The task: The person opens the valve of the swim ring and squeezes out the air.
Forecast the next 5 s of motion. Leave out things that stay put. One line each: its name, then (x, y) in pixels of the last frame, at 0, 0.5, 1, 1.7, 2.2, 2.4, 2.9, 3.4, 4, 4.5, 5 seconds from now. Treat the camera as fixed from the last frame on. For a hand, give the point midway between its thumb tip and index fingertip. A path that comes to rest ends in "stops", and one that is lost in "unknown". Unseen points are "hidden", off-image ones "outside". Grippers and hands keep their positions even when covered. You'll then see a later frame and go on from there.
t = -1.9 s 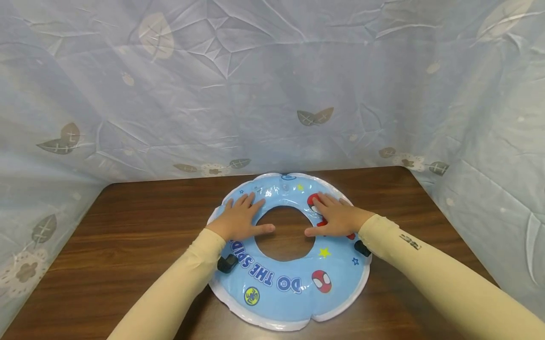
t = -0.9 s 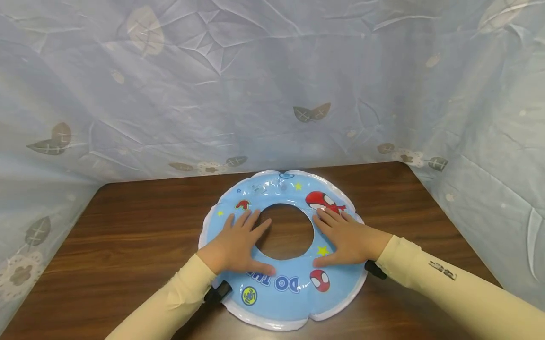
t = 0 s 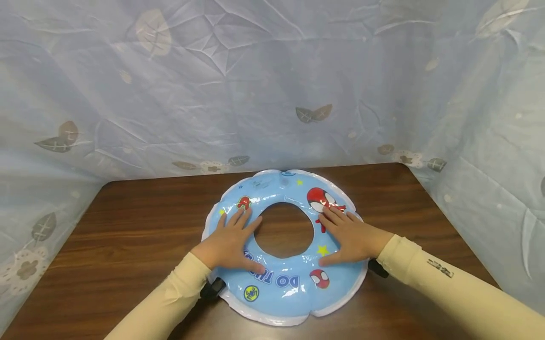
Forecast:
right hand: (318, 238) (316, 239) (316, 243) (313, 252) (299, 207) (296, 204) unknown

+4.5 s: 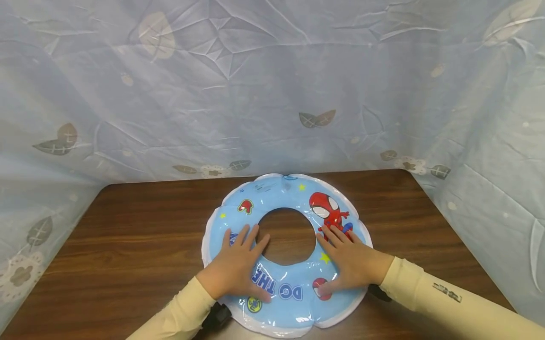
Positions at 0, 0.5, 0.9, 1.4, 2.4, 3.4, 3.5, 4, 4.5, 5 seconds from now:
left hand: (269, 263) (263, 246) (255, 233) (270, 217) (281, 210) (260, 246) unknown
right hand: (315, 260) (318, 245) (325, 222) (317, 212) (297, 212) (315, 243) (315, 243) unknown

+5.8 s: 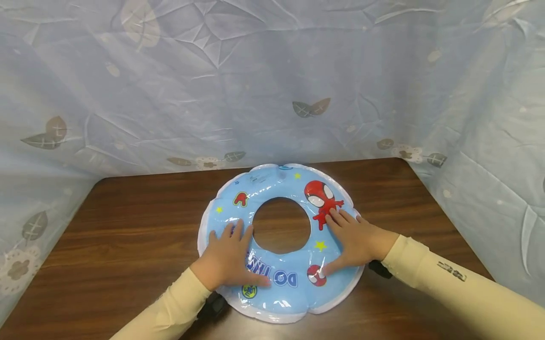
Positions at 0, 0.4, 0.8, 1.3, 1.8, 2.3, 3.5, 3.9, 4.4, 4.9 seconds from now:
left hand: (261, 251) (270, 260) (270, 257) (277, 202) (279, 202) (278, 197) (269, 207) (256, 233) (253, 242) (251, 236)
right hand: (320, 242) (316, 250) (316, 248) (301, 200) (293, 198) (293, 195) (296, 197) (309, 229) (310, 238) (309, 234)

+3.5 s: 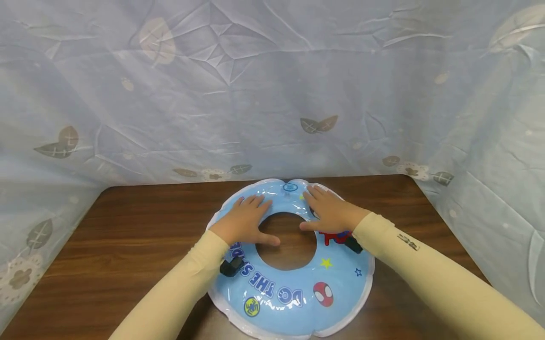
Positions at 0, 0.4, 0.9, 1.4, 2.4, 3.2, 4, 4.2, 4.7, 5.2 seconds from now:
left hand: (275, 221) (261, 247) (257, 257) (256, 250) (268, 268) (253, 245) (251, 252) (252, 254) unknown
right hand: (302, 211) (314, 245) (315, 254) (315, 249) unknown

